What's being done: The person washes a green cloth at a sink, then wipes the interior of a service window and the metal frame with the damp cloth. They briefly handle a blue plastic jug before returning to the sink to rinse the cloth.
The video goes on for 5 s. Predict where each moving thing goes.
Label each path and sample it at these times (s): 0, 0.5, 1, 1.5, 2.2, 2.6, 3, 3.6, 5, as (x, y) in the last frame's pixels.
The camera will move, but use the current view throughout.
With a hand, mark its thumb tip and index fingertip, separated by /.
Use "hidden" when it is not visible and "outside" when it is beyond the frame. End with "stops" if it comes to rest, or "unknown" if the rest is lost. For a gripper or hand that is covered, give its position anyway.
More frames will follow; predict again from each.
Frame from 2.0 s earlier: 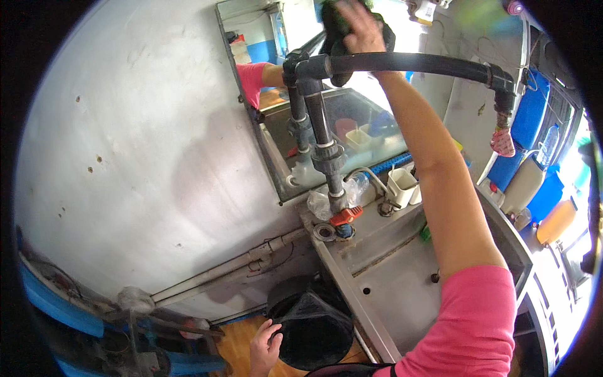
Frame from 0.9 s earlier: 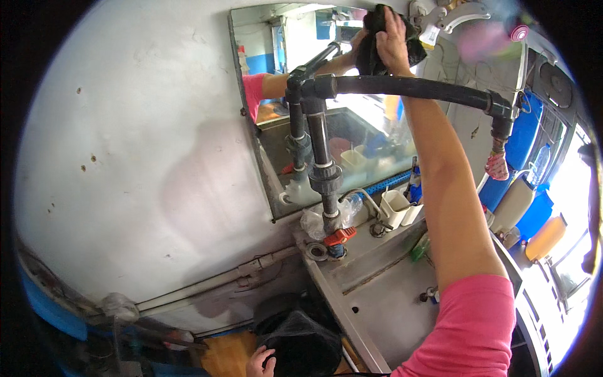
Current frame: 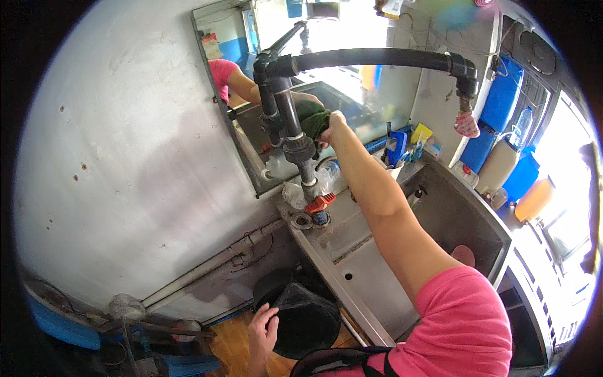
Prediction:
dark green cloth: (317, 127) (328, 137) (369, 135) (343, 67) (328, 260) (322, 266) (407, 369) (494, 272) (434, 173)
left hand: (276, 319)/(275, 310) (254, 330)/(252, 321) (240, 344)/(237, 334) (246, 367)/(244, 357) (279, 352)/(279, 343) (310, 313)/(312, 308) (361, 327)/(362, 321) (367, 335)/(347, 327) (373, 356)/(354, 349)
right hand: (329, 118)/(316, 121) (336, 126)/(331, 129) (383, 119)/(389, 107) (299, 66)/(297, 52) (322, 282)/(315, 265) (334, 299)/(322, 282) outside (500, 256)/(498, 250) (442, 181)/(432, 170)

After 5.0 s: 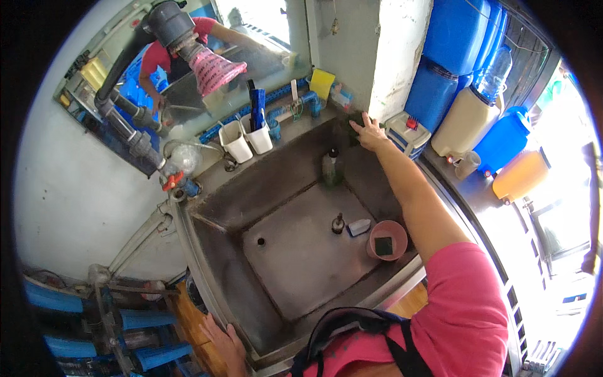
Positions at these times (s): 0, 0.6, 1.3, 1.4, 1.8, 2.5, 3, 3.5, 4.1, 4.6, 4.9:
dark green cloth: (352, 127) (448, 211) (331, 232) (333, 225) (303, 123) (265, 145) (254, 156) (266, 148) (329, 127) (427, 217) (360, 240)
white double utensil holder with tools: (246, 139) (246, 139) (247, 140) (247, 140) (247, 138) (232, 118) (233, 116) (242, 122) (243, 135) stops
left hand: (229, 328)/(209, 316) (227, 318)/(208, 309) (249, 170)/(243, 156) (249, 164)/(242, 152) (243, 142)/(247, 140) (225, 119)/(229, 113) (225, 119)/(230, 111) (235, 124)/(238, 117) (242, 140)/(247, 135) (242, 150)/(244, 141) (202, 169)/(203, 158)
right hand: (364, 137)/(350, 123) (448, 225)/(447, 207) (337, 218)/(332, 220) (334, 210)/(330, 211) (298, 143)/(297, 128) (263, 164)/(260, 148) (271, 163)/(260, 160) (268, 160)/(261, 149) (342, 133)/(341, 121) (434, 230)/(436, 218) (364, 227)/(357, 222)

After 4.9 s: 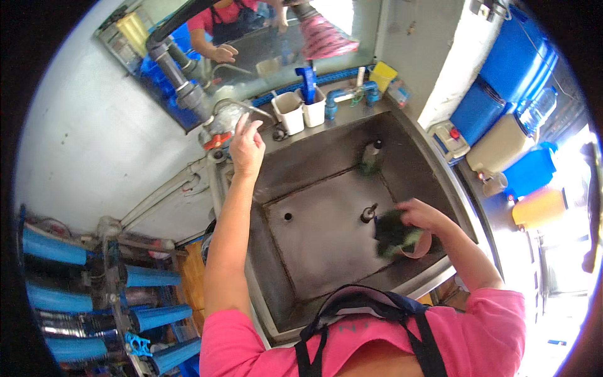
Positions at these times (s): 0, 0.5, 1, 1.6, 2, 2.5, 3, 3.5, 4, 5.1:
dark green cloth: (396, 233) (261, 138) (240, 177) (225, 187) (254, 151) (278, 202) (327, 190) (343, 214) (340, 212) (240, 168)
round metal drain strainer: (218, 155) (218, 155) (211, 158) (192, 164) (219, 157) stops
left hand: (254, 134)/(258, 123) (203, 175)/(204, 168) (217, 158)/(216, 160) (203, 167)/(202, 164) (222, 168)/(221, 167) (229, 142)/(216, 141) (297, 176)/(298, 159) (335, 193)/(329, 186) (348, 210)/(342, 197) (201, 141)/(213, 145)
right hand: (403, 221)/(396, 216) (255, 171)/(248, 142) (241, 174)/(241, 168) (220, 211)/(219, 190) (252, 161)/(255, 143) (278, 188)/(282, 187) (327, 174)/(320, 168) (357, 182)/(347, 175) (342, 179)/(336, 163) (359, 182)/(358, 182)

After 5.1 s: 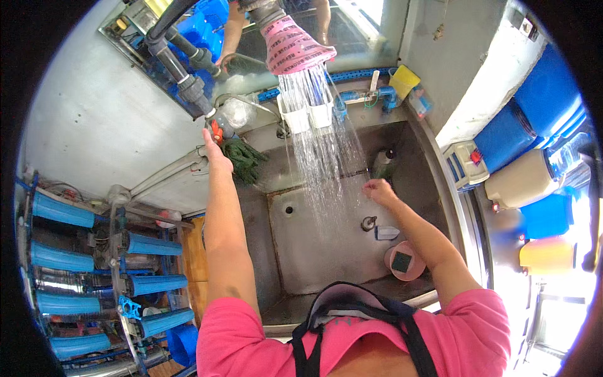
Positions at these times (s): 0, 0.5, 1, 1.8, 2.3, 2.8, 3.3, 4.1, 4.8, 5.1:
dark green cloth: (243, 158) (245, 161) (262, 180) (335, 212) (337, 202) (332, 208) (327, 226) (330, 250) (329, 237) (321, 247)
pump bottle of green soap: (382, 163) (382, 166) (381, 168) (351, 203) (355, 196) (345, 204) (373, 185) (381, 170) stops
left hand: (206, 129)/(220, 133) (221, 126)/(218, 135) (264, 172)/(269, 174) (336, 216)/(335, 207) (323, 187)/(333, 188) (327, 193)/(327, 198) (333, 218)/(330, 220) (329, 246)/(327, 246) (328, 237)/(325, 236) (313, 236)/(312, 242)
right hand: (363, 190)/(363, 189) (393, 167)/(391, 152) (386, 160)/(384, 147) (351, 193)/(359, 187) (347, 194)/(351, 187) (348, 202)/(349, 198) (373, 169)/(378, 165) (382, 164)/(380, 154) (386, 163)/(384, 156) (390, 236)/(388, 234)

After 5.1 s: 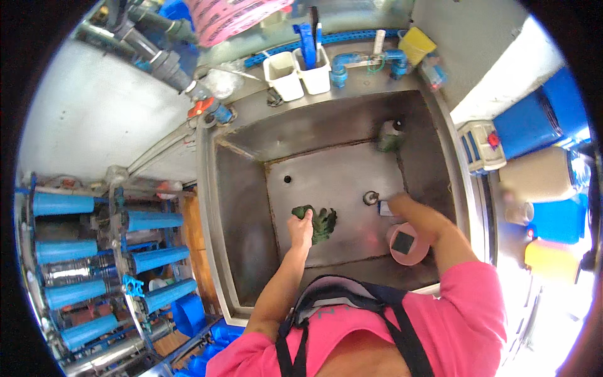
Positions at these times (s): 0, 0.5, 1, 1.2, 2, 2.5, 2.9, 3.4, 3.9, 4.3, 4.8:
dark green cloth: (318, 222) (310, 220) (302, 206) (302, 208) (283, 226) (302, 229) (294, 199) (283, 200) (302, 205) (306, 200) (310, 210)
left hand: (309, 211)/(308, 217) (312, 218)/(313, 215) (293, 199)/(302, 200) (297, 203)/(301, 204) (272, 203)/(290, 202) (298, 219)/(308, 218) (285, 193)/(291, 184) (281, 187)/(289, 186) (294, 183)/(300, 185) (290, 186)/(299, 186) (301, 194)/(306, 193)
right hand: (393, 212)/(392, 209) (319, 222)/(314, 209) (289, 202)/(298, 203) (294, 199)/(303, 199) (274, 214)/(282, 210) (276, 187)/(289, 187) (320, 172)/(309, 173) (278, 200)/(286, 192) (295, 199)/(301, 190) (303, 200)/(310, 194) (306, 197)/(311, 197)

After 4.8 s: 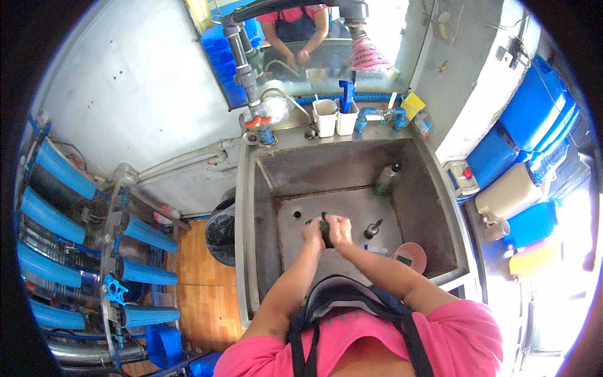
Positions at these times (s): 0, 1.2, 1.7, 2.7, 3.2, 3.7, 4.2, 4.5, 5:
dark green cloth: (326, 231) (321, 222) (326, 218) (319, 227) (324, 193) (337, 206) (325, 205) (338, 200) (331, 206)
left hand: (320, 216)/(322, 218) (324, 222)/(328, 222) (321, 211)/(331, 212) (315, 244)/(306, 225) (329, 203)/(320, 198) (327, 200)/(332, 192) (323, 187)/(310, 178) (337, 200)/(334, 201) (344, 190)/(347, 201)
right hand: (327, 215)/(328, 219) (323, 215)/(327, 215) (322, 216)/(327, 212) (311, 213)/(309, 199) (326, 180)/(324, 153) (351, 191)/(338, 197) (342, 202)/(332, 205) (348, 176)/(335, 181) (312, 201)/(324, 211)

